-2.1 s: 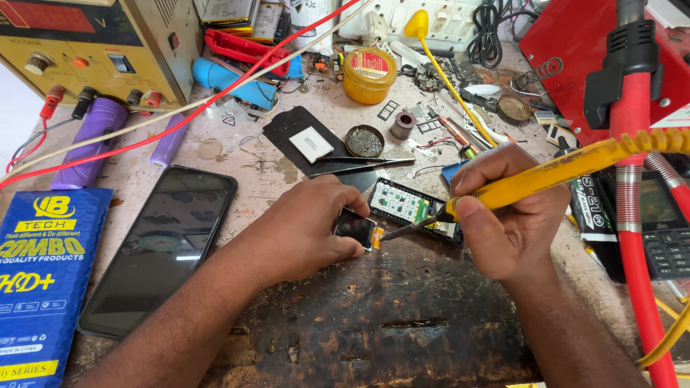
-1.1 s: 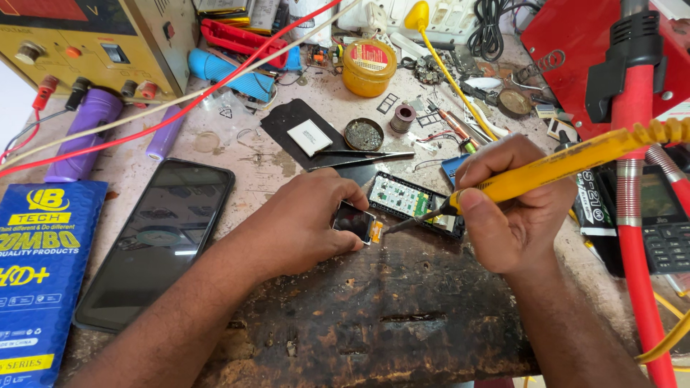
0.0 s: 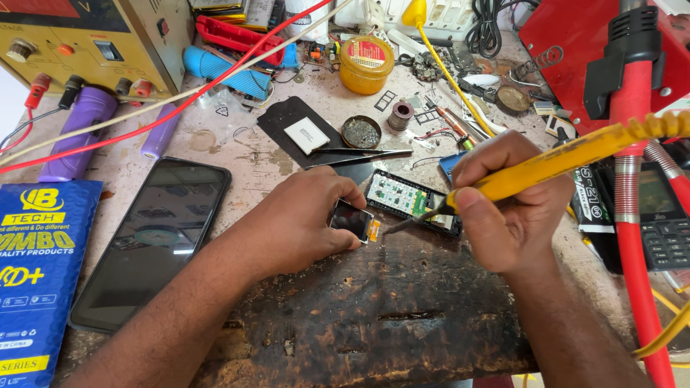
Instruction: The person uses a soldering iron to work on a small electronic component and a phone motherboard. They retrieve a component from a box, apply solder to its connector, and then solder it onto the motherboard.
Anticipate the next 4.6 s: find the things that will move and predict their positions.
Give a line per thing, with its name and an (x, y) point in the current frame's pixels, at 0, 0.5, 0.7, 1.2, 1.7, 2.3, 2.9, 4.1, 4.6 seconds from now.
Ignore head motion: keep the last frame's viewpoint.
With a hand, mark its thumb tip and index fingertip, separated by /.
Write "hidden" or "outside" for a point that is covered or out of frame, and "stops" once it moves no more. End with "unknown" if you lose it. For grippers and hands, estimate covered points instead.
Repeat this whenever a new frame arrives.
yellow soldering iron: (520, 178) (517, 174) (516, 176) (518, 173) (515, 173) (515, 174) (542, 340) (502, 380) (589, 303)
small LCD screen with orange flex connector: (353, 221) (352, 222) (352, 223) (353, 223) (352, 223) (353, 224) (365, 229) (386, 248) (375, 237)
left hand: (354, 247)/(358, 206) (355, 252)/(359, 208) (355, 252)/(359, 209) (355, 251)/(359, 208) (354, 251)/(360, 208) (355, 252)/(361, 209) (366, 258)/(372, 212) (386, 276)/(398, 234) (373, 260)/(383, 221)
right hand: (465, 188)/(470, 190) (465, 187)/(469, 185) (464, 186)/(468, 186) (464, 184)/(470, 183) (464, 185)/(469, 185) (463, 186)/(467, 187) (556, 318)/(573, 311) (513, 374)/(518, 361) (577, 300)/(591, 270)

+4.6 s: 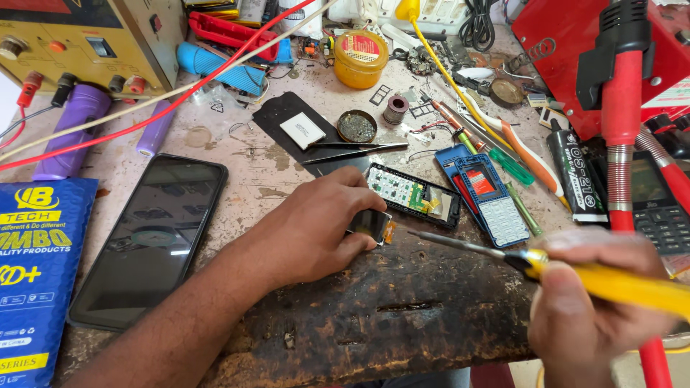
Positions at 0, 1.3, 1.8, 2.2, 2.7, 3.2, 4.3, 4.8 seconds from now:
yellow soldering iron: (577, 278) (535, 205) (597, 200) (514, 181) (492, 176) (514, 176) (479, 179) (495, 181)
small LCD screen with orange flex connector: (371, 224) (363, 223) (379, 197) (388, 195) (386, 201) (372, 186) (380, 206) (373, 187)
left hand: (370, 247)/(379, 209) (364, 244)/(373, 209) (382, 226)/(391, 189) (394, 210)/(402, 181) (395, 213)/(397, 191) (390, 190)/(400, 174) (401, 218)/(401, 205) (396, 195)/(390, 173)
right hand: (566, 275)/(578, 247) (513, 207)/(518, 198) (616, 184)/(605, 185) (458, 212)/(495, 167) (432, 197)/(474, 162) (452, 186)/(485, 153) (425, 218)/(457, 165) (434, 204)/(469, 154)

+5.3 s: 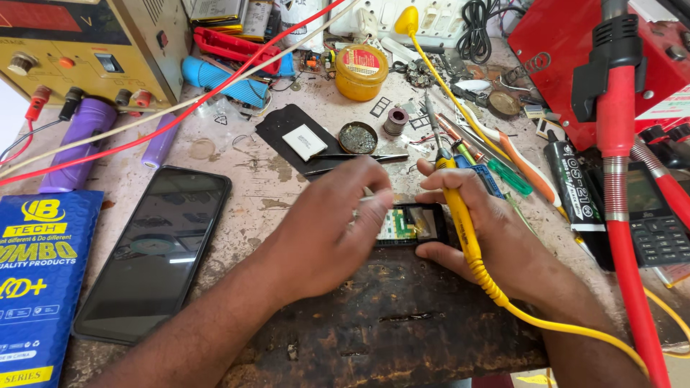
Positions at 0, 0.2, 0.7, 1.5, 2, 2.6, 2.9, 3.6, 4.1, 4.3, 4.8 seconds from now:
yellow soldering iron: (457, 205) (450, 203) (453, 210) (452, 215) (452, 216) (452, 216) (452, 214) (453, 215) (524, 193) (606, 158) (563, 143)
small LCD screen with orange flex connector: (368, 198) (386, 229) (393, 224) stops
left hand: (388, 203)/(381, 195) (390, 245)/(390, 229) (382, 256)/(384, 243) (383, 255)/(384, 245) stops
right hand: (420, 251)/(434, 186) (418, 260)/(424, 187) (416, 266)/(434, 189) (420, 268)/(431, 202) (419, 269)/(431, 202) (420, 269)/(430, 203) (419, 268)/(433, 200) (418, 267)/(434, 197) (482, 193)/(498, 142) (620, 168)/(584, 156) (544, 145)/(541, 144)

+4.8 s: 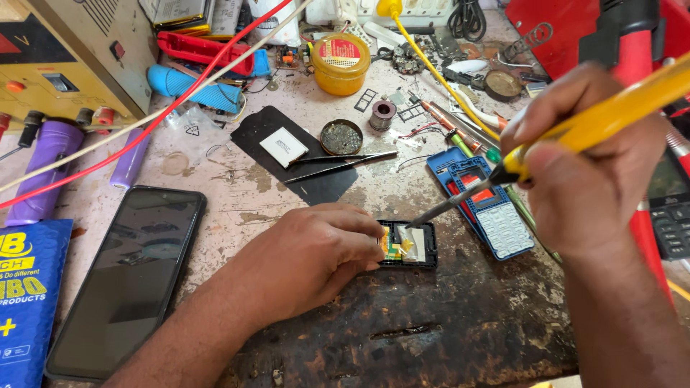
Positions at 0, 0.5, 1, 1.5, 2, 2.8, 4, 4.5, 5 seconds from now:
yellow soldering iron: (571, 135) (530, 153) (530, 153) (519, 164) (520, 159) (519, 159) (510, 155) stops
right hand: (548, 139)/(544, 136) (495, 171)/(497, 157) (493, 171)/(497, 155) (481, 179)/(485, 167) (486, 175)/(488, 160) (488, 172)/(492, 157) (471, 175)/(483, 169) stops

